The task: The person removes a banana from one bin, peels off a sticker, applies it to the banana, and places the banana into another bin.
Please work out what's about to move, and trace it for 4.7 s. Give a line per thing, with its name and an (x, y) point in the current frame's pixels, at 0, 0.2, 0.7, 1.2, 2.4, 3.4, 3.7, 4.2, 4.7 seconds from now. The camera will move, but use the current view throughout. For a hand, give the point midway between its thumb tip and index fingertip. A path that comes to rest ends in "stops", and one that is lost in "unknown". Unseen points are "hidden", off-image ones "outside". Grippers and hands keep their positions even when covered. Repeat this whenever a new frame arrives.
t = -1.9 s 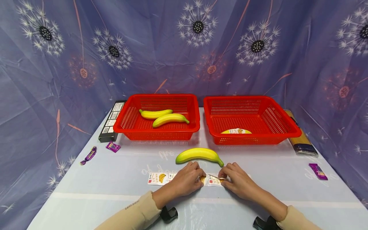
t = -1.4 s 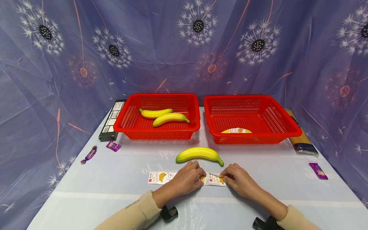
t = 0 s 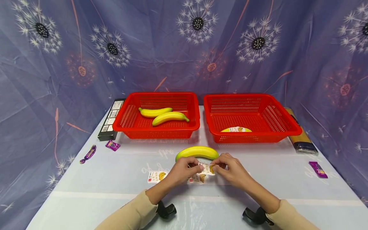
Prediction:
white banana-print sticker: (207, 169) (206, 168) (202, 155) stops
left hand: (202, 171) (201, 169) (196, 156) (193, 152) (193, 151) (198, 153) (201, 153) stops
right hand: (213, 169) (211, 168) (209, 159) (208, 153) (210, 153) (207, 156) stops

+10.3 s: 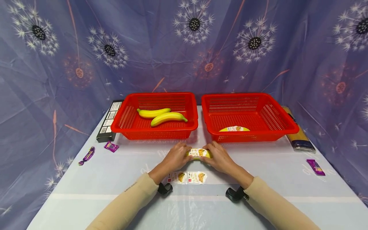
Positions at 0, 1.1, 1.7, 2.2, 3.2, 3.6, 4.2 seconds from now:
yellow banana: (198, 153) (196, 154) (197, 154) (198, 154) (241, 119) (236, 120) (232, 123)
white banana-print sticker: (198, 153) (197, 153) (197, 153) (197, 153) (240, 117) (236, 118) (232, 121)
left hand: (192, 154) (183, 157) (183, 157) (184, 156) (226, 123) stops
right hand: (203, 156) (206, 155) (248, 143) (252, 135) stops

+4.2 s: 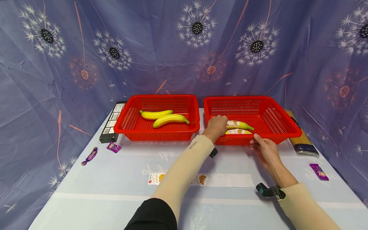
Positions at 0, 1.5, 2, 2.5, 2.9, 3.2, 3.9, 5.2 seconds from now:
yellow banana: (171, 119) (171, 119) (171, 119) (171, 119) (170, 119) (170, 116) (165, 110) (196, 154)
left hand: (227, 127) (164, 111) (161, 118) (162, 121) (161, 120) (161, 116) (151, 120) (183, 158)
right hand: (255, 138) (196, 126) (193, 123) unknown

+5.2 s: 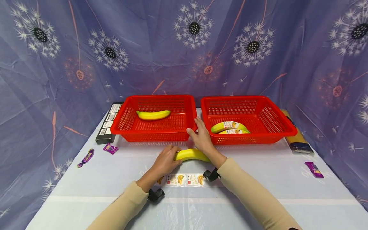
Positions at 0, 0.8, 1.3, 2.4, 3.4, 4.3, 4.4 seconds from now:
white banana-print sticker: (196, 180) (196, 180) (196, 180) (196, 180) (195, 181) (199, 161) (197, 160)
left hand: (181, 158) (181, 156) (181, 176) (182, 183) (182, 183) (193, 163) (193, 161)
right hand: (191, 124) (194, 130) (202, 166) (200, 182) (201, 181) (203, 161) (202, 161)

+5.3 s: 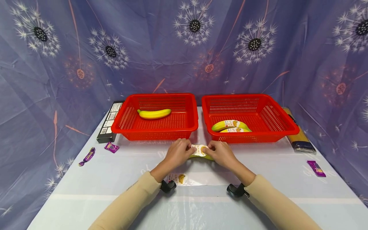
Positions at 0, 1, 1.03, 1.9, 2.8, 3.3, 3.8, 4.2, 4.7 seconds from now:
right hand: (206, 153) (205, 151) (206, 151) (203, 153) (203, 154) (203, 154) (201, 153) stops

